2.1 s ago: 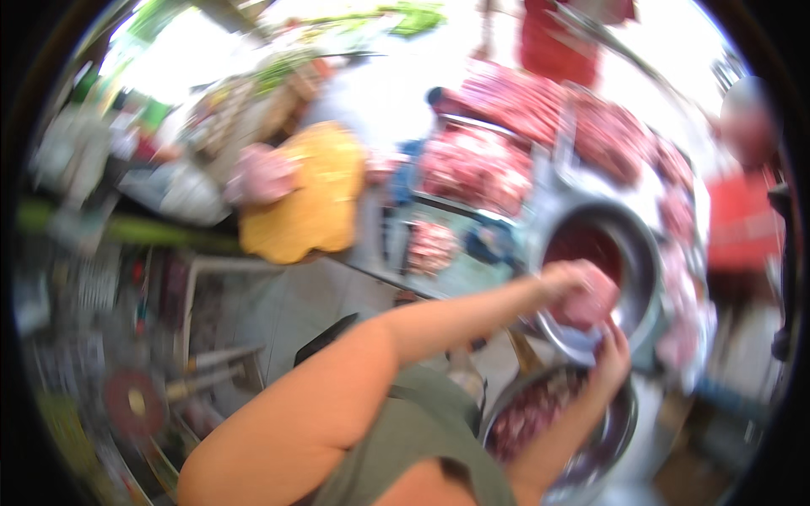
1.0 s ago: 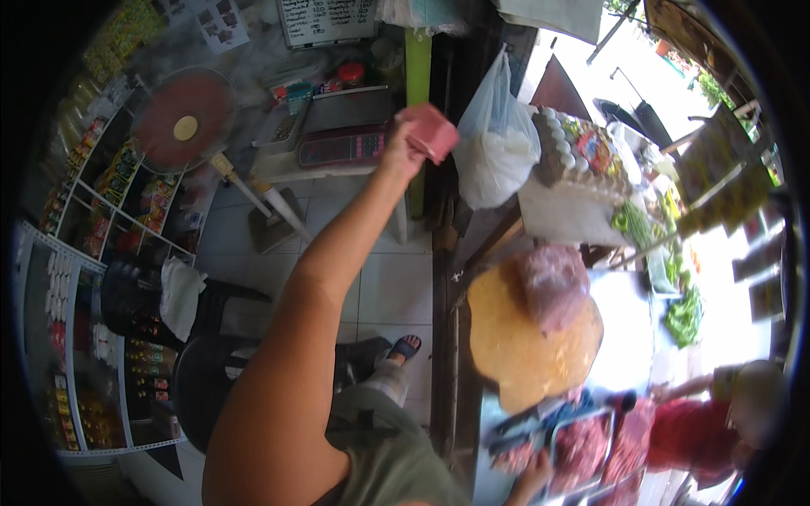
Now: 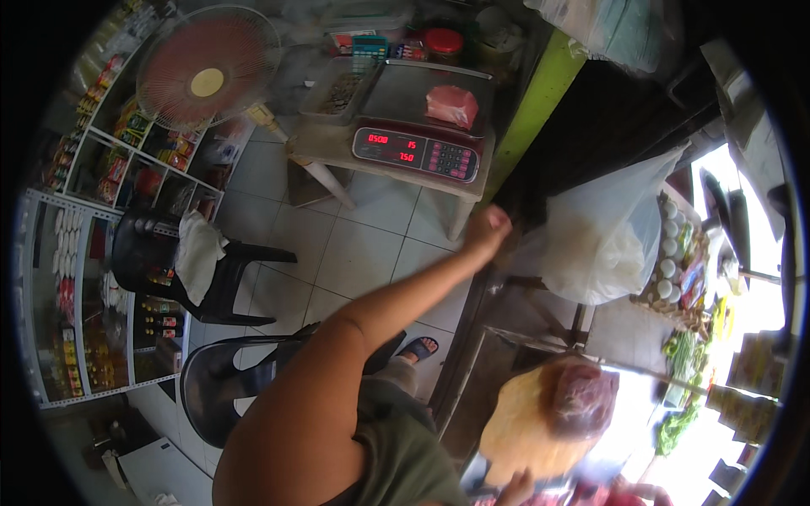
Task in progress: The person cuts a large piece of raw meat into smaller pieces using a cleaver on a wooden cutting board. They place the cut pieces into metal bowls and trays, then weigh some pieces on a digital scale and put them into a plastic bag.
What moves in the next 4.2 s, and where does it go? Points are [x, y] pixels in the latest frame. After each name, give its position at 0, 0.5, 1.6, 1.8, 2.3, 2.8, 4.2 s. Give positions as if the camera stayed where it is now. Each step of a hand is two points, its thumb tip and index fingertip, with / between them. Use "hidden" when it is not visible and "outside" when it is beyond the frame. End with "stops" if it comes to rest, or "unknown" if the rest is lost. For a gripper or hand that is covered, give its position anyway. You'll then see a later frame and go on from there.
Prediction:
left hand: [510, 221]/[506, 218] [568, 366]/[564, 364] outside [509, 500]/[511, 495] outside [529, 492]/[529, 487] [658, 77]/[665, 43]
right hand: [516, 475]/[524, 470] [529, 481]/[528, 482] outside outside outside outside [497, 441]/[513, 442]

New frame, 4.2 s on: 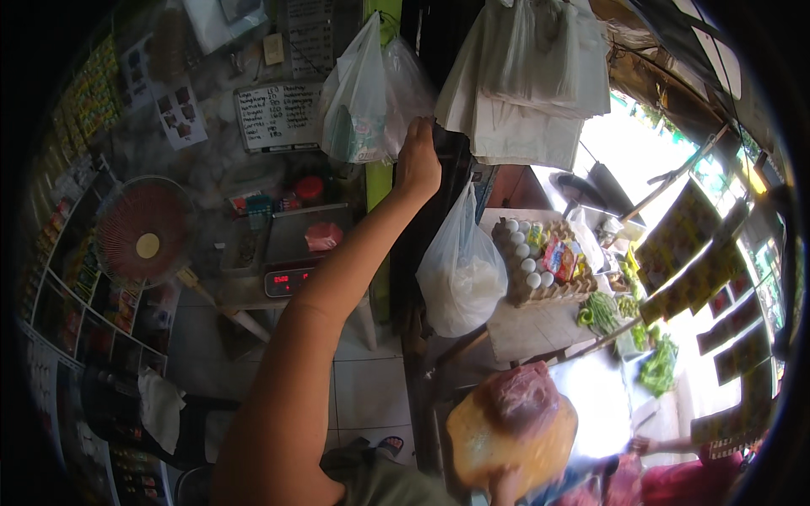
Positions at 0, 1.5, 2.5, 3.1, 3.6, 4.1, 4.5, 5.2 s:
thick red chunk of raw meat: [323, 237] [323, 237] [323, 237] [323, 237] [323, 237] [319, 237] [327, 234] [390, 334]
small clear plastic bag: hidden [482, 436] [530, 481] [514, 434] [390, 347] [325, 300] [313, 327] [372, 304]
left hand: [424, 144]/[419, 118] [472, 466]/[472, 468] [512, 461]/[518, 456] [494, 416]/[495, 412] [363, 352]/[365, 345] [312, 327]/[312, 319] [298, 339]/[304, 330] [351, 323]/[371, 293]
right hand: [487, 474]/[503, 468] [483, 447]/[474, 443] [564, 478]/[560, 479] [482, 424]/[504, 395] [412, 331]/[408, 325] [334, 250]/[321, 230] [330, 240]/[324, 226] [406, 330]/[384, 311]

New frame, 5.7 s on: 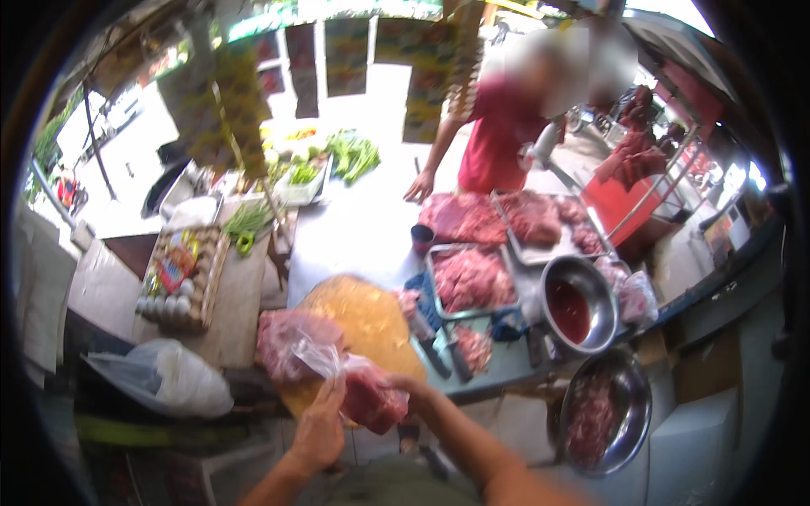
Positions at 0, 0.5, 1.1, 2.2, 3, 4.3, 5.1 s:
thick red chunk of raw meat: [372, 395] [443, 361] [434, 353] [336, 407] [147, 487] [141, 493] [141, 493]
small clear plastic bag: [321, 357] [433, 348] [430, 343] [329, 398] [144, 481] [137, 489] [137, 489]
left hand: [336, 417]/[341, 375] [422, 370]/[428, 330] [412, 371]/[414, 331] [297, 386]/[303, 377] [137, 484]/[131, 475] [210, 482]/[197, 482] [197, 479]/[192, 482]
right hand: [381, 381]/[354, 381] [452, 350]/[429, 343] [441, 341]/[415, 334] [360, 371]/[356, 371] [385, 304]/[381, 290] [390, 345]/[386, 326] [391, 342]/[387, 323]

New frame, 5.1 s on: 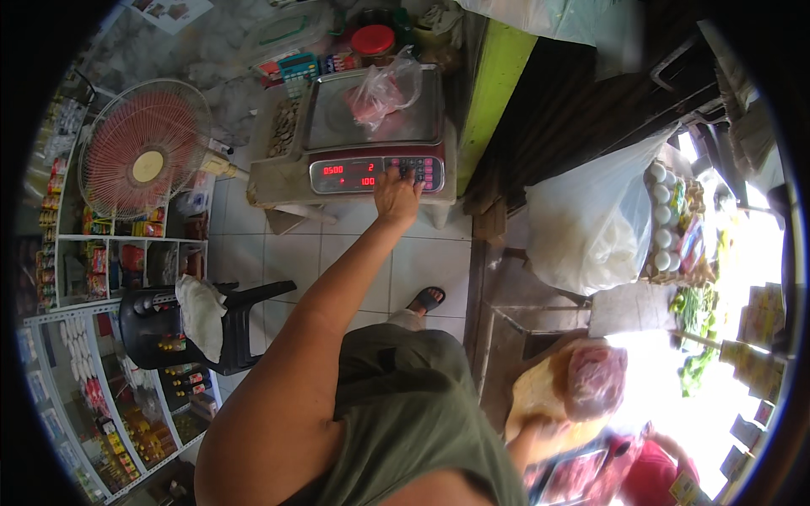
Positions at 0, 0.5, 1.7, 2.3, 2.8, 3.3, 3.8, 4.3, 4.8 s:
small fatty piece of raw meat: hidden hidden [586, 448] [584, 430] [587, 434] [572, 428] [576, 443] [561, 430] [570, 444]
large black-handled knife: hidden hidden [541, 453] [541, 453] [556, 448] [546, 478] [565, 490] [551, 489] [564, 453]
left hand: [420, 184]/[410, 170] [463, 243]/[463, 241] [560, 436]/[563, 437] [573, 425]/[581, 422] [596, 423]/[593, 426] [571, 408]/[577, 410] [577, 436]/[582, 435] [550, 413]/[557, 402] [569, 443]/[581, 434]
right hand: [555, 424]/[569, 418] [556, 420]/[566, 415] [448, 500]/[455, 501] [502, 482]/[507, 480] [514, 440]/[538, 437] [501, 483]/[524, 477] [533, 495]/[544, 486] [522, 492]/[533, 484] [546, 459]/[557, 452]

